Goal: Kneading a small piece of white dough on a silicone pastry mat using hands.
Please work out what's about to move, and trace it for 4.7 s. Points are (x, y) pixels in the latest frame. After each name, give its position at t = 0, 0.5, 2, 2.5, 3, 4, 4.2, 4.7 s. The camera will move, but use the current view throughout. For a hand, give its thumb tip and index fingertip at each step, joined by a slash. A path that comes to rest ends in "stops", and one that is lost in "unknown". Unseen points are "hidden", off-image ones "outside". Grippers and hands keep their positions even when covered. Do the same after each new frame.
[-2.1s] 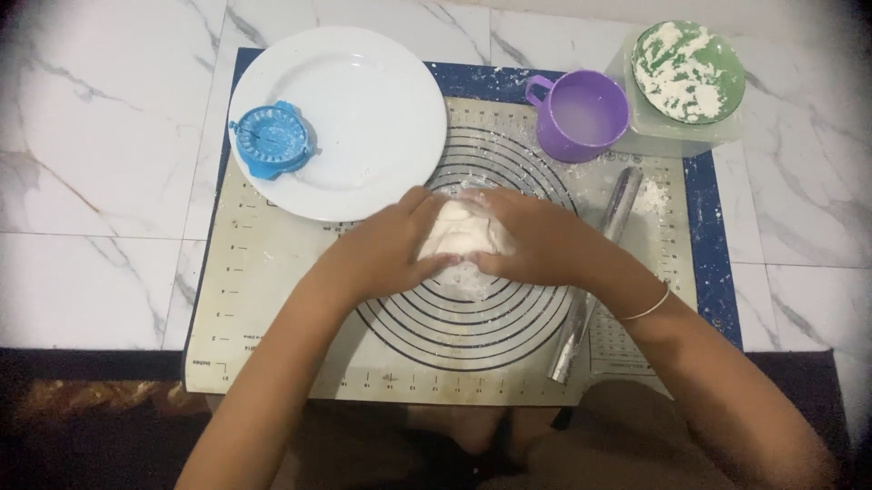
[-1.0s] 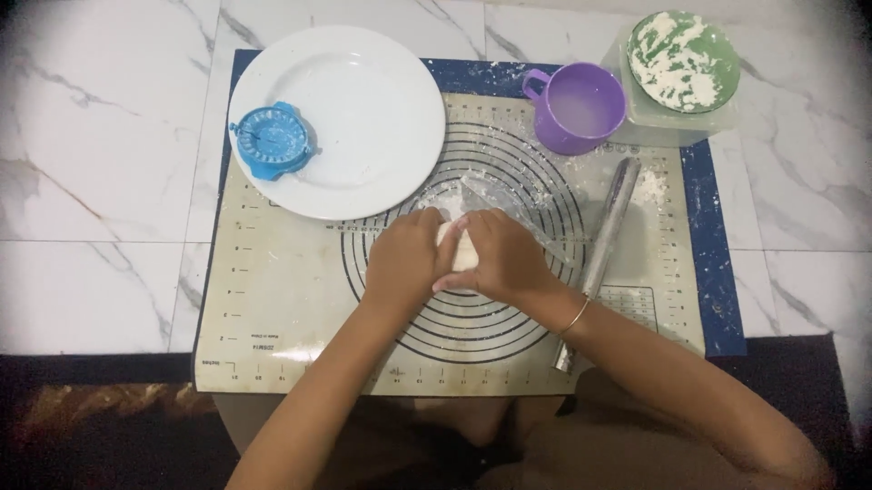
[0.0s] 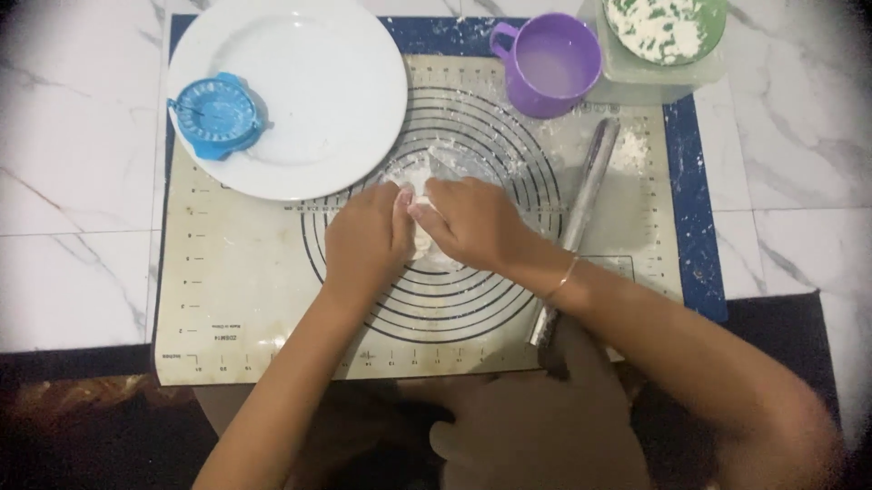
large lump of white dough: (420, 231) (416, 229) (430, 244) (438, 241) (443, 246) (389, 219) (399, 242) (411, 258)
left hand: (403, 191)/(400, 210) (398, 202)/(380, 213) (430, 278)/(405, 204) (441, 274)/(430, 197) (477, 267)/(454, 209) (333, 233)/(401, 183) (283, 250)/(309, 160) (398, 235)/(333, 196)
right hand: (418, 200)/(441, 210) (408, 220)/(446, 200) (459, 263)/(462, 211) (471, 276)/(473, 216) (467, 277)/(474, 204) (409, 285)/(440, 186) (441, 280)/(453, 205) (438, 294)/(441, 228)

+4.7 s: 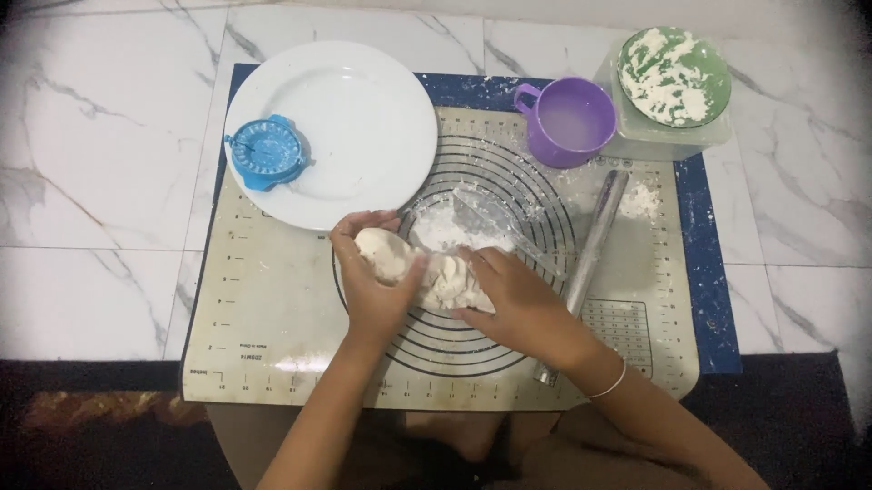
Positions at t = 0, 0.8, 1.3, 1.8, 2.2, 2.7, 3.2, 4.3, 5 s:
large lump of white dough: (433, 275) (463, 285) (457, 280) (450, 260) (450, 244) (431, 246) (436, 245) (426, 252) (433, 289)
left hand: (423, 252)/(366, 214) (457, 341)/(458, 235) (453, 316)/(439, 227) (479, 306)/(439, 215) (480, 281)/(439, 214) (477, 292)/(427, 213) (433, 204)/(430, 219) (412, 198)/(413, 231) (470, 306)/(427, 262)
right hand: (456, 310)/(461, 249) (457, 306)/(469, 259) (459, 308)/(468, 246) (463, 292)/(476, 249) (441, 289)/(468, 224) (388, 254)/(438, 197) (411, 251)/(435, 233) (408, 268)/(430, 240) (404, 310)/(432, 254)

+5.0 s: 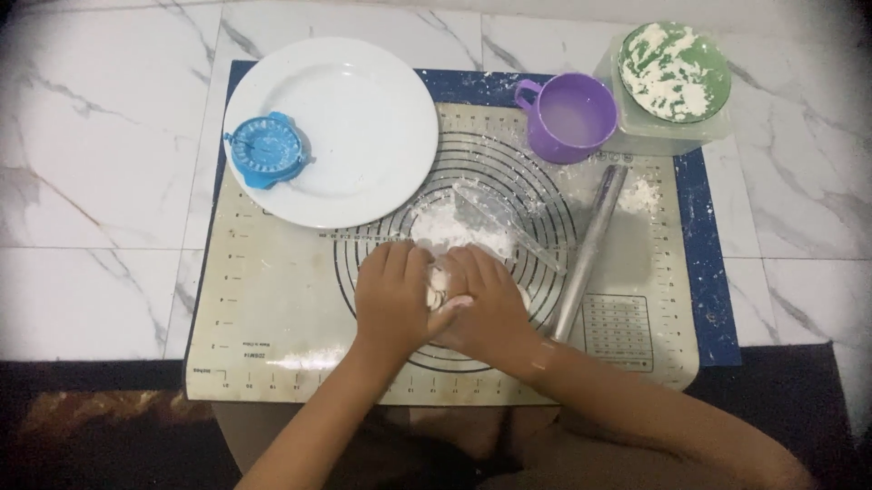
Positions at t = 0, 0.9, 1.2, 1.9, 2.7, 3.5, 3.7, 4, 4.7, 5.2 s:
large lump of white dough: (436, 286) (437, 280) (435, 280) (439, 267) (439, 262) (439, 261) (445, 261) (453, 268) (458, 285) (456, 268)
left hand: (473, 302)/(429, 260) (428, 229)/(423, 255) (430, 228)/(423, 251) (488, 315)/(428, 222) (457, 251)/(428, 237) (455, 248)/(426, 240) (468, 282)/(437, 221) (445, 297)/(432, 228) (484, 327)/(455, 252) (486, 265)/(449, 250)
right hand: (407, 308)/(435, 251) (407, 301)/(444, 261) (406, 296)/(444, 262) (433, 276)/(450, 232) (428, 282)/(459, 258) (426, 284)/(461, 266) (440, 303)/(462, 235) (483, 293)/(487, 245) (461, 314)/(475, 264) (466, 252)/(474, 257)

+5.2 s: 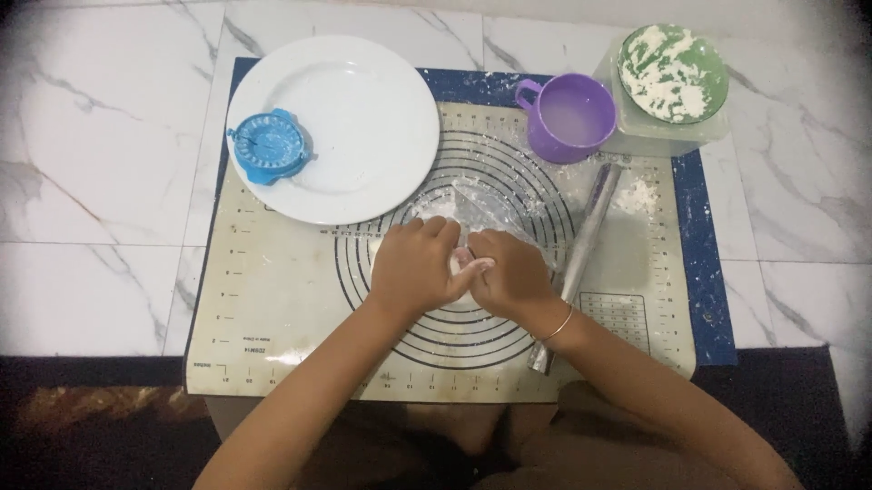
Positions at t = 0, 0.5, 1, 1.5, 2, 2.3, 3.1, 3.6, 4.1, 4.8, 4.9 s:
large lump of white dough: (456, 265) (456, 267) (398, 200) (396, 232) (413, 222) (436, 237) (431, 269) (435, 253) (454, 229) (448, 272) (447, 277)
left hand: (487, 263)/(449, 247) (472, 256)/(450, 244) (302, 176)/(360, 196) (353, 190)/(397, 191) (368, 186)/(428, 206) (430, 214)/(451, 228) (427, 226)/(452, 249) (423, 217)/(447, 223) (437, 230)/(452, 176) (457, 334)/(445, 223) (457, 330)/(444, 230)
right hand: (466, 250)/(474, 255) (472, 254)/(472, 252) (493, 216)/(488, 215) (464, 243)/(472, 245) (463, 233)/(461, 230) (452, 227)/(458, 220) (459, 240)/(459, 212) (433, 264)/(460, 188) (432, 262)/(477, 186) (473, 317)/(449, 243) (472, 317)/(449, 235)

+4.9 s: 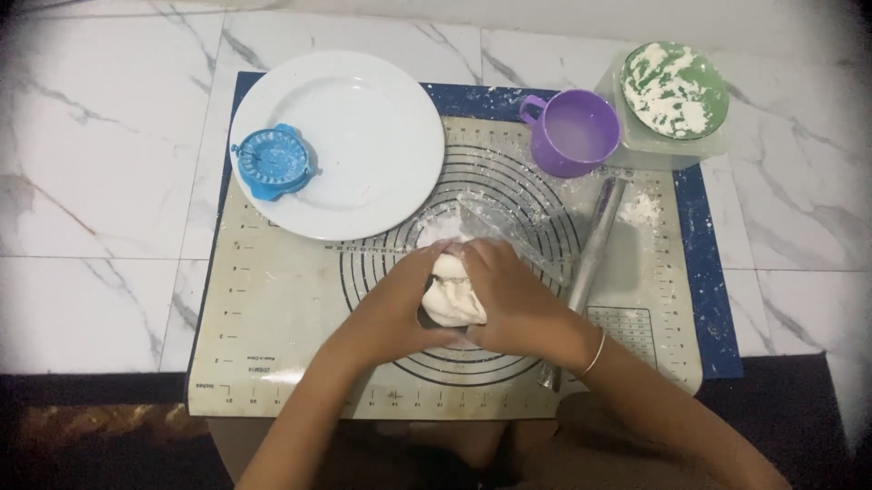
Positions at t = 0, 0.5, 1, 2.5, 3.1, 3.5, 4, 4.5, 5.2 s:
large lump of white dough: (452, 291) (460, 297) (462, 280) (466, 277) (458, 277) (458, 277) (455, 276) (472, 271) (475, 289)
left hand: (464, 345)/(449, 244) (500, 336)/(457, 262) (499, 284)/(461, 255) (452, 246)/(456, 254) (424, 214)/(448, 248) (420, 216)/(444, 252) (417, 218)/(444, 248) (501, 274)/(471, 238) (468, 231)/(463, 252)
right hand: (477, 330)/(453, 249) (457, 336)/(459, 255) (441, 310)/(465, 266) (448, 286)/(465, 262) (461, 234)/(473, 262) (466, 229)/(471, 263) (464, 225)/(469, 261) (478, 241)/(482, 268) (488, 224)/(486, 263)

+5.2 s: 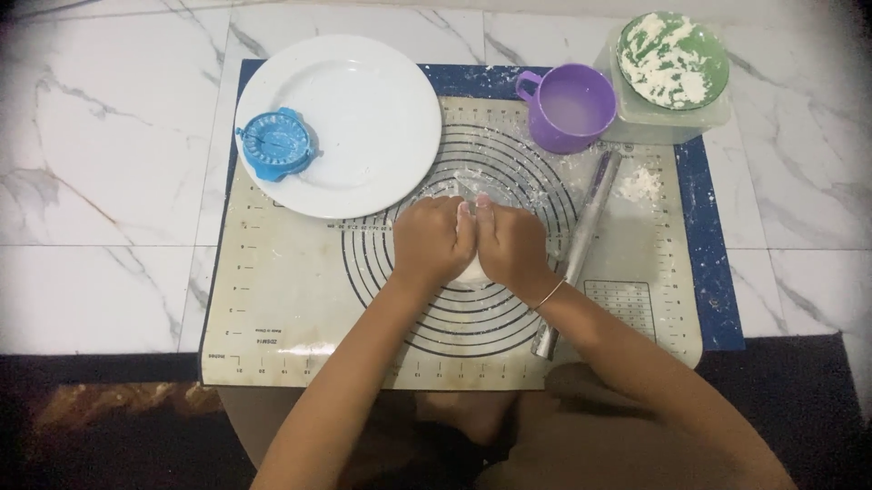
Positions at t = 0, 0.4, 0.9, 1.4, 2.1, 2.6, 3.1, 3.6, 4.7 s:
large lump of white dough: (473, 264) (472, 264) (476, 248) (479, 251) (479, 250) (477, 251) (471, 253) (471, 250) (516, 163)
small piece of white dough: hidden hidden hidden hidden hidden hidden (522, 253) (548, 247) (585, 223)
left hand: (464, 205)/(461, 228) (458, 204)/(457, 231) (509, 281)/(470, 195) (476, 287)/(481, 211) (487, 279)/(481, 214) (486, 280)/(481, 215) (486, 280)/(482, 214) (490, 277)/(481, 214) (490, 195)/(547, 130)
right hand: (485, 198)/(485, 239) (486, 198)/(486, 241) (507, 211)/(510, 188) (498, 281)/(501, 225) (502, 274)/(503, 234) (508, 271)/(503, 241) (527, 271)/(524, 245) (555, 280)/(553, 222) (598, 195)/(569, 212)

